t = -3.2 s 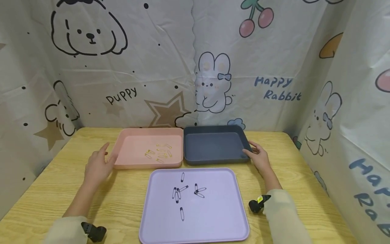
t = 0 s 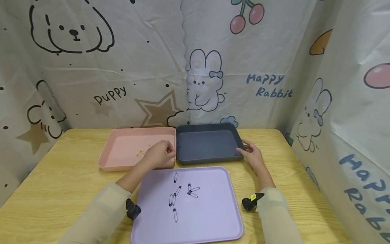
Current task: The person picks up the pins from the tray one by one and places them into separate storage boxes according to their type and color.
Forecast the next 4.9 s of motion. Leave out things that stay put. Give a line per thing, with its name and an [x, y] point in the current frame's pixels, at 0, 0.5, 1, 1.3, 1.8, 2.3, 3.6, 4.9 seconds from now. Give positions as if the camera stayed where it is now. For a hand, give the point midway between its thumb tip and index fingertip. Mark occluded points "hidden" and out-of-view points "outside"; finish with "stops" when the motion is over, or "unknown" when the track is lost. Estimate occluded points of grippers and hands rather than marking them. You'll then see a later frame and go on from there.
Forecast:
black safety pin: [178, 148] [185, 137] [189, 133] [192, 133] [193, 136] [194, 138] [193, 142] [193, 142]
left hand: [173, 153] [180, 141] [185, 138] [188, 138] [190, 140] [190, 142] [185, 147] [174, 178]

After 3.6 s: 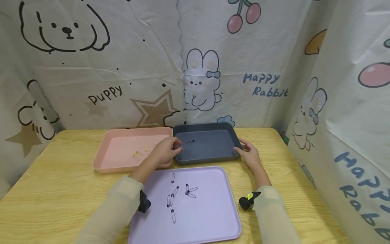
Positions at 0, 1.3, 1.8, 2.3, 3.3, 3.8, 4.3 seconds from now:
black safety pin: [172, 178] [173, 176] [175, 178] [178, 175] [190, 145] [194, 141] [198, 141]
left hand: [182, 147] [171, 179] [170, 180] [172, 174] [186, 149] [189, 144] [194, 144]

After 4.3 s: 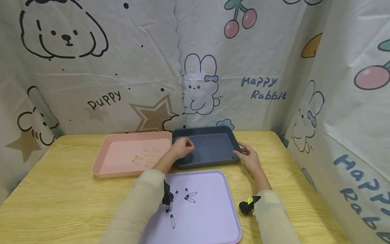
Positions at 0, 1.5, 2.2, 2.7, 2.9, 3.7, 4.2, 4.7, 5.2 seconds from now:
left hand: [193, 147] [192, 148] [191, 150] [184, 156] [180, 159] [170, 173] [168, 194] [167, 204] [160, 199]

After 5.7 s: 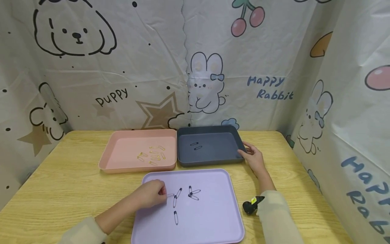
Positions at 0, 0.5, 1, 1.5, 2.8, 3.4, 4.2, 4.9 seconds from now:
black safety pin: [170, 196] [173, 179] [176, 164] [183, 156] [204, 145] [208, 143] [210, 146] [206, 149]
left hand: [164, 194] [167, 179] [171, 166] [177, 158] [198, 148] [203, 147] [205, 149] [202, 151]

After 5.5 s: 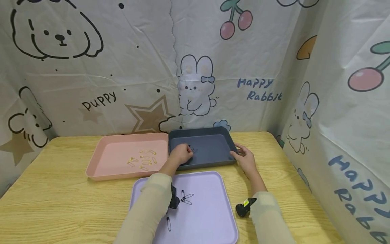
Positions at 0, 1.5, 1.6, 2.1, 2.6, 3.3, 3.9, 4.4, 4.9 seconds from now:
black safety pin: [167, 207] [167, 207] [167, 207] [167, 207] [167, 207] [166, 203] [168, 204] [170, 197] [185, 165]
left hand: [191, 154] [181, 159] [179, 161] [165, 178] [165, 203] [159, 204] [163, 202] [163, 197] [178, 168]

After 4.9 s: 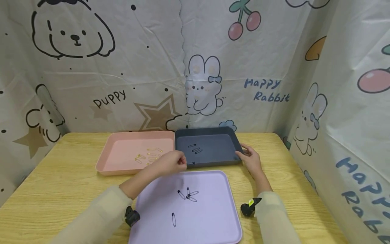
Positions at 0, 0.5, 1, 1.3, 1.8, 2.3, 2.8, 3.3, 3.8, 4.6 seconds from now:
black safety pin: [191, 163] [203, 151] [211, 144] [213, 142] [213, 142] [213, 143] [214, 144] [214, 147] stops
left hand: [184, 165] [197, 153] [203, 148] [205, 147] [207, 146] [208, 146] [210, 147] [209, 150] stops

